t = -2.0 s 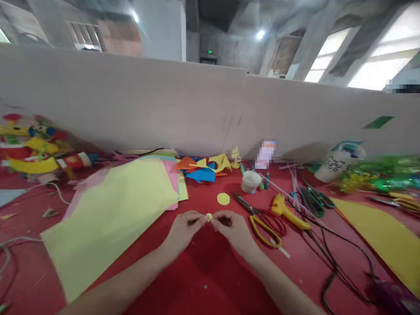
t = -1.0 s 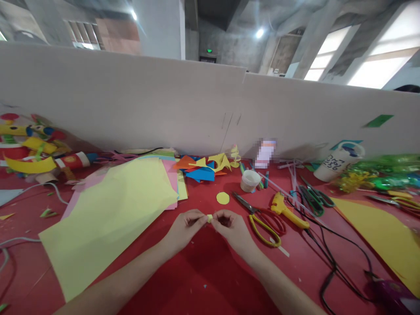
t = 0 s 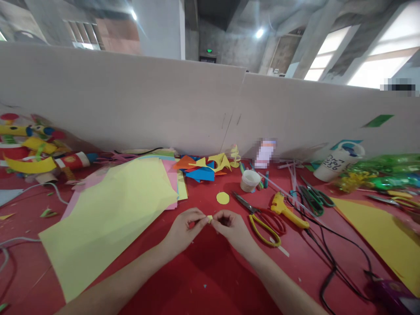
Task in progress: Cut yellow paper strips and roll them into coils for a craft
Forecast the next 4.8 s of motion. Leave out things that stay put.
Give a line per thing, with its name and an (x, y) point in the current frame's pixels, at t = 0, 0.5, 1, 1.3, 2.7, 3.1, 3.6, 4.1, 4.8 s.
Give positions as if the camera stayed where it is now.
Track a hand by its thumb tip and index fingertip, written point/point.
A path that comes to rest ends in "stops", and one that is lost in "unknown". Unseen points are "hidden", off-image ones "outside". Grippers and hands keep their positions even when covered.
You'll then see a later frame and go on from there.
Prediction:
left hand: (209, 219)/(210, 228) (208, 219)/(209, 228) (208, 217)/(208, 228) (208, 219)/(208, 229) (207, 221)/(205, 229) (208, 219)/(211, 219) (208, 220)/(209, 215) (207, 220)/(208, 216) (209, 222)/(208, 219)
right hand: (211, 222)/(214, 224) (210, 221)/(214, 224) (210, 220)/(210, 222) (211, 219)/(210, 223) (210, 225)/(209, 225) (215, 218)/(210, 216) (214, 220)/(211, 220) (215, 221)/(212, 224) (216, 224)/(212, 226)

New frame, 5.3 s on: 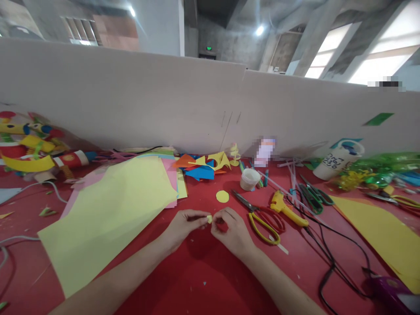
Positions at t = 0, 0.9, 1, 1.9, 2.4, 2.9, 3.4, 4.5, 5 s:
right hand: (217, 222)/(214, 225) (217, 224)/(214, 226) (216, 222)/(214, 223) (216, 223)/(215, 225) (217, 217)/(213, 216) (216, 219)/(212, 220) (217, 224)/(213, 225) stops

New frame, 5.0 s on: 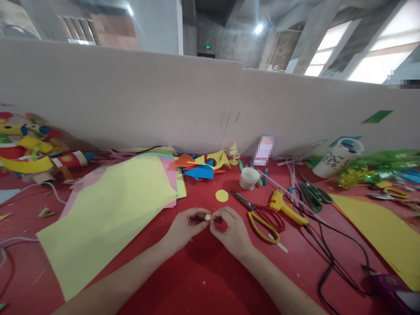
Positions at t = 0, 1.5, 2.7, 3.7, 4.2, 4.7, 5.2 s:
small yellow paper strip: (208, 217) (208, 214) (208, 215) (209, 215) (208, 216) (208, 216) (203, 228)
left hand: (208, 223)/(209, 214) (208, 217)/(211, 217) (209, 220)/(208, 219) (208, 222)/(210, 218) (208, 220)/(208, 215) (208, 220)/(211, 222) (204, 225)/(204, 232)
right hand: (215, 220)/(212, 224) (212, 217)/(209, 212) (217, 208)/(210, 208) (214, 215)/(212, 210) (209, 218)/(212, 219) (214, 214)/(210, 213) (207, 226)/(203, 220)

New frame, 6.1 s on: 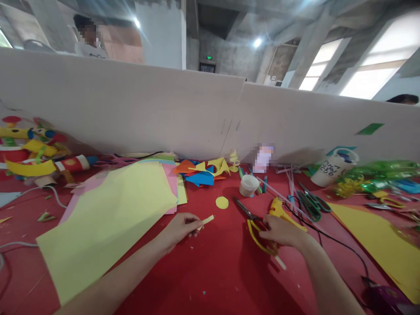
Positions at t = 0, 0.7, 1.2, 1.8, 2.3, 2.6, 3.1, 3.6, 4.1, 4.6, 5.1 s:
small yellow paper strip: (207, 220) (201, 202) (205, 208) (210, 226) (210, 240) (212, 240) (212, 243) (211, 242) (212, 235) (211, 238) (213, 234)
scissors with yellow and red handles: (257, 226) (231, 237) (229, 236) (258, 231) stops
left hand: (205, 222)/(203, 231) (198, 207)/(197, 212) (203, 211)/(201, 219) (211, 227)/(208, 235) (212, 247)/(213, 249) (212, 247)/(212, 252) (211, 251)/(214, 256) (212, 251)/(214, 255) (214, 239)/(213, 241) (211, 238)/(213, 244) (214, 234)/(214, 239)
right hand: (261, 230)/(267, 231) (222, 239)/(230, 251) (219, 241)/(230, 251) (259, 225)/(261, 229) (215, 240)/(215, 240) (216, 238)/(217, 239) (219, 242)/(217, 242) (219, 244)/(216, 245) (219, 237)/(218, 238) (220, 240)/(217, 242) (218, 234)/(217, 236)

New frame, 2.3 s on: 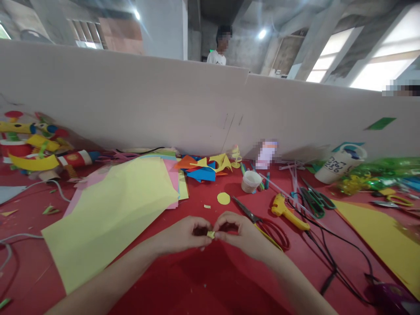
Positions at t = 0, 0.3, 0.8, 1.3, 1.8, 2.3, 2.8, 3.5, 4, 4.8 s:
small yellow paper strip: (211, 234) (212, 235) (213, 238) (212, 237) (213, 230) (211, 233) (213, 229) (212, 231) (213, 230) (213, 224)
left hand: (213, 241)/(213, 244) (212, 242)/(212, 247) (211, 246)/(214, 251) (212, 245)/(215, 250) (215, 234)/(214, 236) (212, 233)/(214, 239) (214, 229)/(215, 234) (214, 230)/(213, 235) (212, 229)/(213, 232) (216, 227)/(216, 229)
right hand: (216, 235)/(216, 235) (217, 233)/(217, 234) (219, 237)/(218, 237) (219, 239)/(216, 239) (220, 232)/(218, 233) (221, 235)/(217, 237) (219, 229)/(218, 231) (219, 232)/(217, 232) (220, 234)/(215, 234) (216, 224)/(218, 223)

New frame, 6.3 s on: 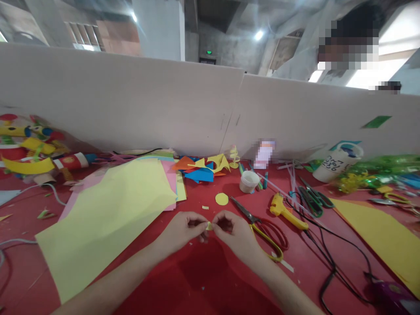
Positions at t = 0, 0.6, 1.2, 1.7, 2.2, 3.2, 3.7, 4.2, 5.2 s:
left hand: (210, 225)/(212, 232) (210, 224)/(212, 231) (209, 223)/(211, 231) (211, 225)/(211, 234) (210, 218)/(212, 228) (209, 217)/(214, 225) (204, 226)/(214, 219) (201, 234)/(214, 225) (207, 220)/(208, 220)

